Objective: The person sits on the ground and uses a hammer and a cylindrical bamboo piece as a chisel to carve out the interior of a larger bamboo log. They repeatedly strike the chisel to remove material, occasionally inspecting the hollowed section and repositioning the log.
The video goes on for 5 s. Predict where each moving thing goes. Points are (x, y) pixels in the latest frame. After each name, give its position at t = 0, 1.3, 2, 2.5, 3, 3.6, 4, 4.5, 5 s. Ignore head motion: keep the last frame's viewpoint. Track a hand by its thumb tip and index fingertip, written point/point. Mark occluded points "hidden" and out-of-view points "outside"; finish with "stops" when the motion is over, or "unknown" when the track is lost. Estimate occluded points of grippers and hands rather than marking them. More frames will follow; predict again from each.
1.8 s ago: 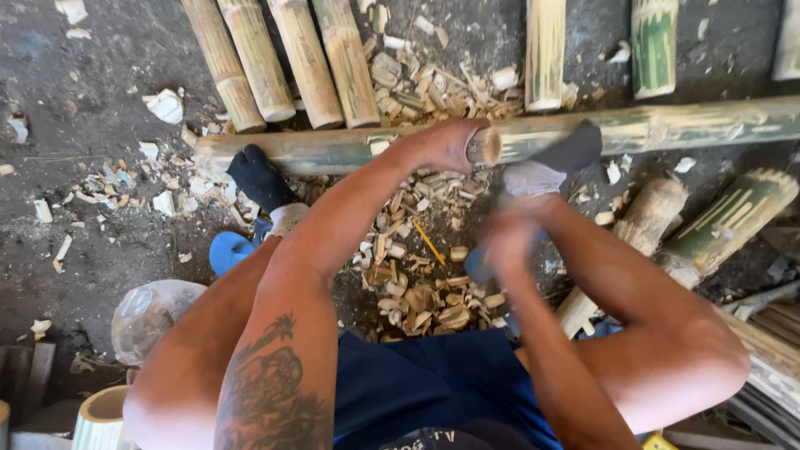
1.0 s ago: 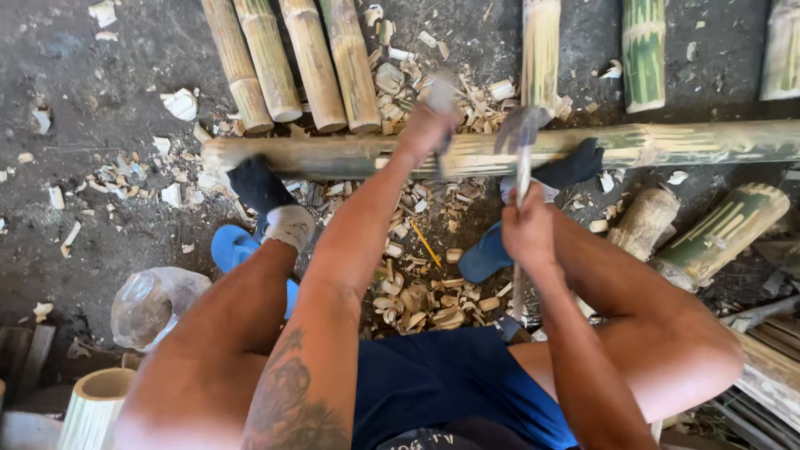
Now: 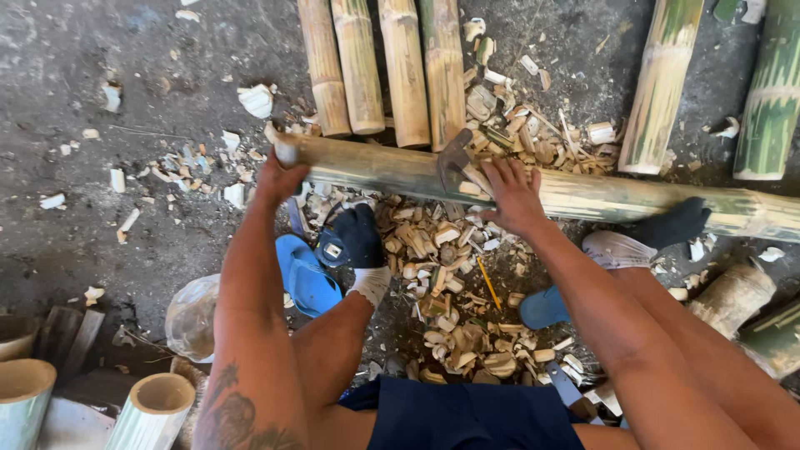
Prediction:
claw hammer with pale handle: (472, 175) (532, 171) (527, 166) (527, 89) (485, 105) (434, 124) (414, 159) (524, 161) (574, 179)
wooden-handled chisel: (286, 154) (410, 169) (428, 159) (421, 176) (424, 178) (425, 187) (429, 196) (479, 186) (483, 134)
long bamboo log with carved hole: (544, 191) (559, 228) stops
left hand: (310, 167)/(282, 141) (430, 169)/(413, 145) (448, 160)/(442, 154) (444, 170)/(431, 162) (448, 175)/(432, 161) (448, 181)/(437, 173) (453, 190)/(448, 183) (496, 191)/(492, 177) (500, 146)/(498, 137)
right hand: (478, 216)/(484, 162) (510, 194)/(519, 190) (508, 192)/(516, 189) (546, 146)/(555, 113) (458, 188)/(462, 128) (445, 192)/(455, 167) (473, 212)/(477, 192) (538, 211)/(547, 200) (569, 212)/(575, 207)

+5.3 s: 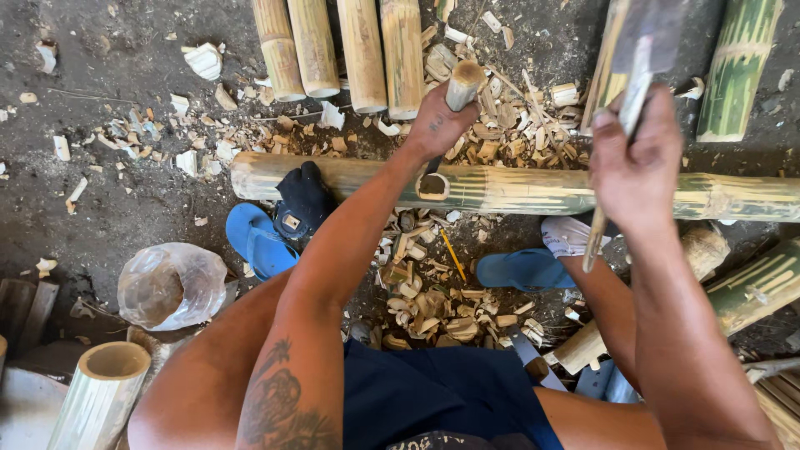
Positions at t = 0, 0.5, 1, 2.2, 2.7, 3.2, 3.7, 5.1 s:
claw hammer with pale handle: (635, 94) (554, 94) (502, 105) (550, 136) (572, 122) (505, 109) (512, 88) (490, 153)
wooden-handled chisel: (459, 94) (459, 105) (460, 115) (496, 181) (462, 104) (458, 123) (455, 114) (444, 145)
left hand: (474, 110)/(472, 104) (472, 121)/(469, 110) (472, 129)/(469, 122) (499, 184)/(498, 158) (474, 124)/(473, 88) (468, 132)/(468, 90) (466, 139)/(464, 110) (469, 158)/(462, 110)
right hand: (604, 115)/(615, 118) (550, 136)/(553, 114) (532, 126)/(544, 96) (547, 166)/(548, 157) (568, 164)/(566, 153) (536, 149)/(539, 123) (535, 147)/(544, 114) (517, 193)/(521, 167)

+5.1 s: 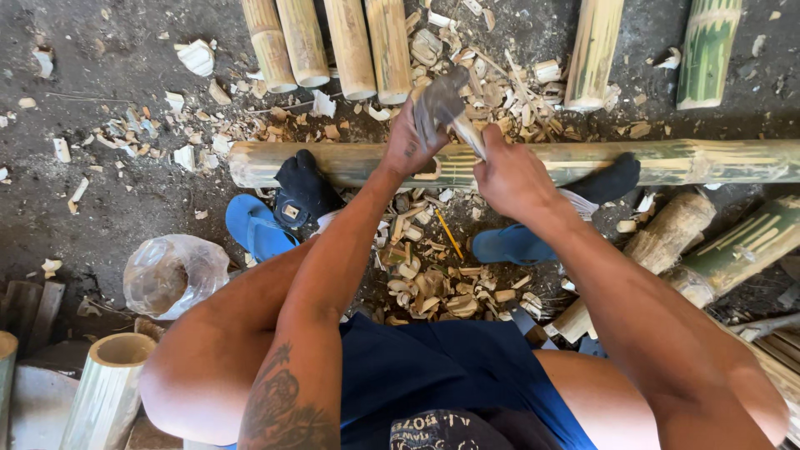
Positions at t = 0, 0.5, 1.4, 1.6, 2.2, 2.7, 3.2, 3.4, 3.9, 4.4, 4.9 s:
claw hammer with pale handle: (462, 127) (454, 142) (493, 137) (497, 137) (502, 136) (447, 153) (434, 155) (443, 129) (453, 139) (515, 133) (519, 100)
wooden-handled chisel: (422, 127) (424, 152) (446, 142) (444, 140) (431, 125) (418, 152) (411, 159) (410, 150) (414, 152) (427, 94) (420, 72)
left hand: (447, 137)/(436, 93) (444, 151)/(435, 129) (482, 159)/(475, 130) (472, 163)/(460, 122) (461, 140)/(445, 110) (447, 148)/(424, 121) (439, 152)/(426, 135) (437, 155)/(418, 138) (447, 160)/(441, 136) (435, 99)/(418, 67) (442, 77)/(424, 56)
right hand: (490, 163)/(493, 139) (477, 174)/(482, 150) (501, 178)/(508, 157) (510, 180)/(514, 162) (509, 175)/(511, 161) (478, 181)/(483, 159) (471, 180)/(470, 156) (484, 177)/(488, 161) (476, 183)/(482, 165) (519, 164)/(520, 155) (527, 134)/(525, 125)

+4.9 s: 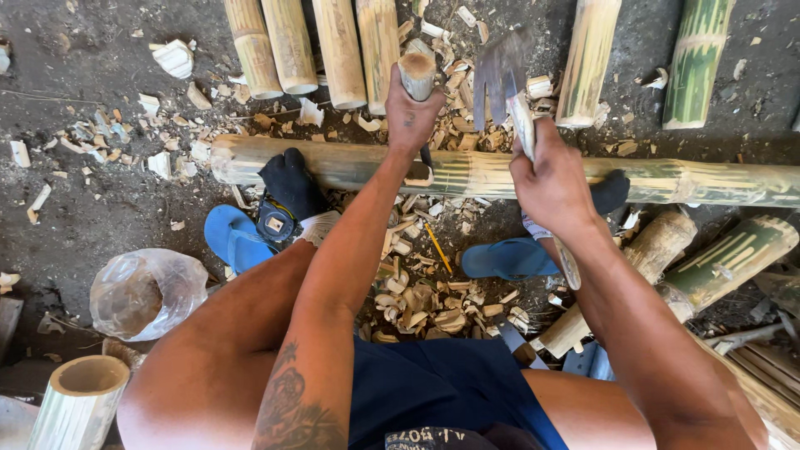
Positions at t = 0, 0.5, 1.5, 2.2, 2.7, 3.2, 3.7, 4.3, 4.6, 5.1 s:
claw hammer with pale handle: (520, 119) (465, 99) (464, 150) (522, 118) (482, 144) (471, 180) (500, 167) (518, 170) (530, 162) (511, 161)
wooden-handled chisel: (418, 85) (435, 110) (433, 152) (417, 120) (431, 147) (435, 172) (387, 129) (433, 124) (438, 138) (439, 160)
left hand: (439, 91)/(422, 69) (460, 114)/(449, 98) (453, 139)/(424, 112) (445, 121)/(431, 103) (460, 151)/(437, 123) (461, 176)/(454, 155) (413, 121)/(375, 109) (459, 123)/(449, 104) (465, 139)/(454, 121) (463, 162)/(461, 136)
right hand: (528, 153)/(526, 144) (499, 126)/(509, 100) (496, 176)/(501, 150) (534, 163)/(540, 149) (519, 192)/(530, 173) (501, 219)/(510, 199) (516, 211)/(524, 194) (525, 207)/(535, 194) (535, 202)/(546, 188) (531, 202)/(546, 185)

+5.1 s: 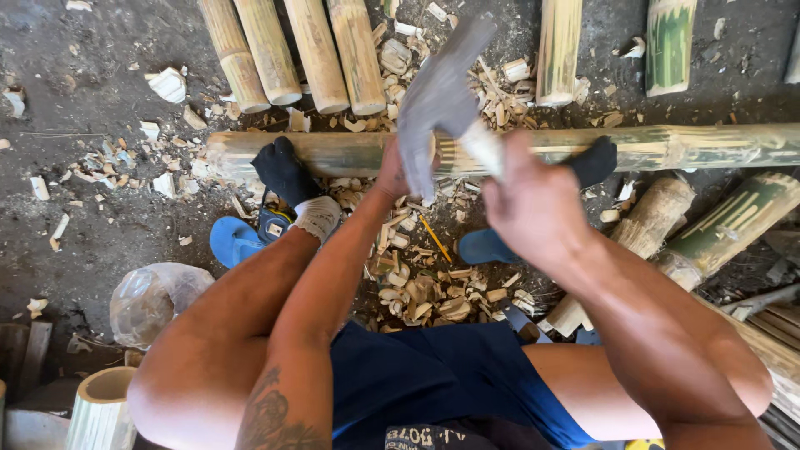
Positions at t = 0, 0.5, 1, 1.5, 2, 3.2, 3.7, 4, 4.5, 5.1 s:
claw hammer with pale handle: (475, 140) (470, 138) (496, 140) (473, 137) (459, 147) (465, 125) (401, 126) (404, 133) (425, 141) (435, 156)
wooden-handled chisel: (419, 153) (406, 130) (422, 119) (433, 137) (427, 145) (374, 117) (380, 134) (386, 139) (406, 149) (401, 142)
left hand: (443, 152)/(438, 127) (424, 133)/(411, 115) (449, 124)/(441, 101) (457, 139)/(452, 109) (452, 141)/(448, 113) (400, 109)/(382, 101) (408, 125)/(394, 116) (415, 133)/(395, 120) (432, 150)/(418, 133) (429, 147)/(419, 129)
right hand: (500, 178)/(510, 160) (486, 181)/(495, 159) (504, 174)/(509, 163) (496, 175)/(502, 158) (489, 175)/(496, 154) (478, 161)/(482, 142) (447, 147)/(443, 122) (444, 152)/(443, 130) (458, 166)/(460, 141) (460, 192)/(467, 170)

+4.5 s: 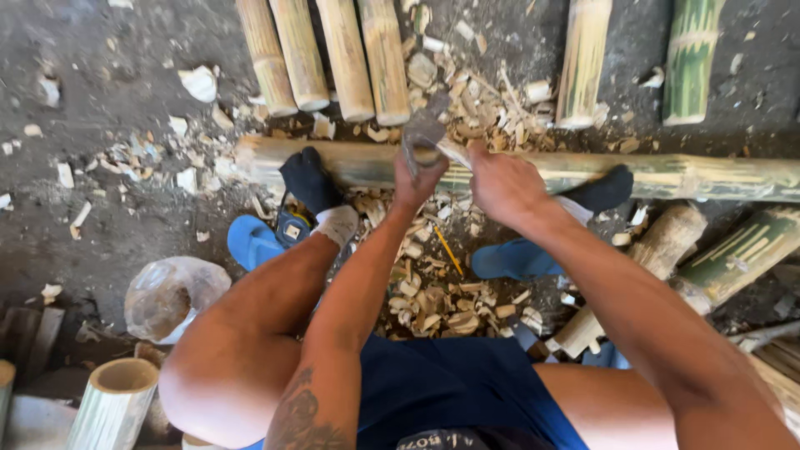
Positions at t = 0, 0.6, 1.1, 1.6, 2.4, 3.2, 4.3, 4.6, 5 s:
claw hammer with pale handle: (448, 148) (454, 163) (497, 140) (498, 132) (489, 134) (516, 177) (457, 172) (484, 151) (466, 170)
wooden-handled chisel: (424, 155) (418, 148) (412, 132) (422, 126) hidden (434, 138) (425, 175) (393, 130) (407, 143)
left hand: (449, 156)/(437, 139) (446, 154)/(437, 136) (440, 131)/(421, 111) (449, 123)/(432, 107) (458, 142)/(449, 126) (458, 142)/(448, 124) (454, 166)/(444, 147) (423, 143)/(418, 131) (424, 135)/(409, 124)
right hand: (480, 173)/(482, 149) (477, 198)/(485, 178) (503, 172)/(505, 162) (503, 164)/(503, 155) (519, 166)/(527, 142) (530, 205)/(545, 171) (486, 194)/(493, 174) (507, 200)/(518, 180) (489, 201)/(495, 188)

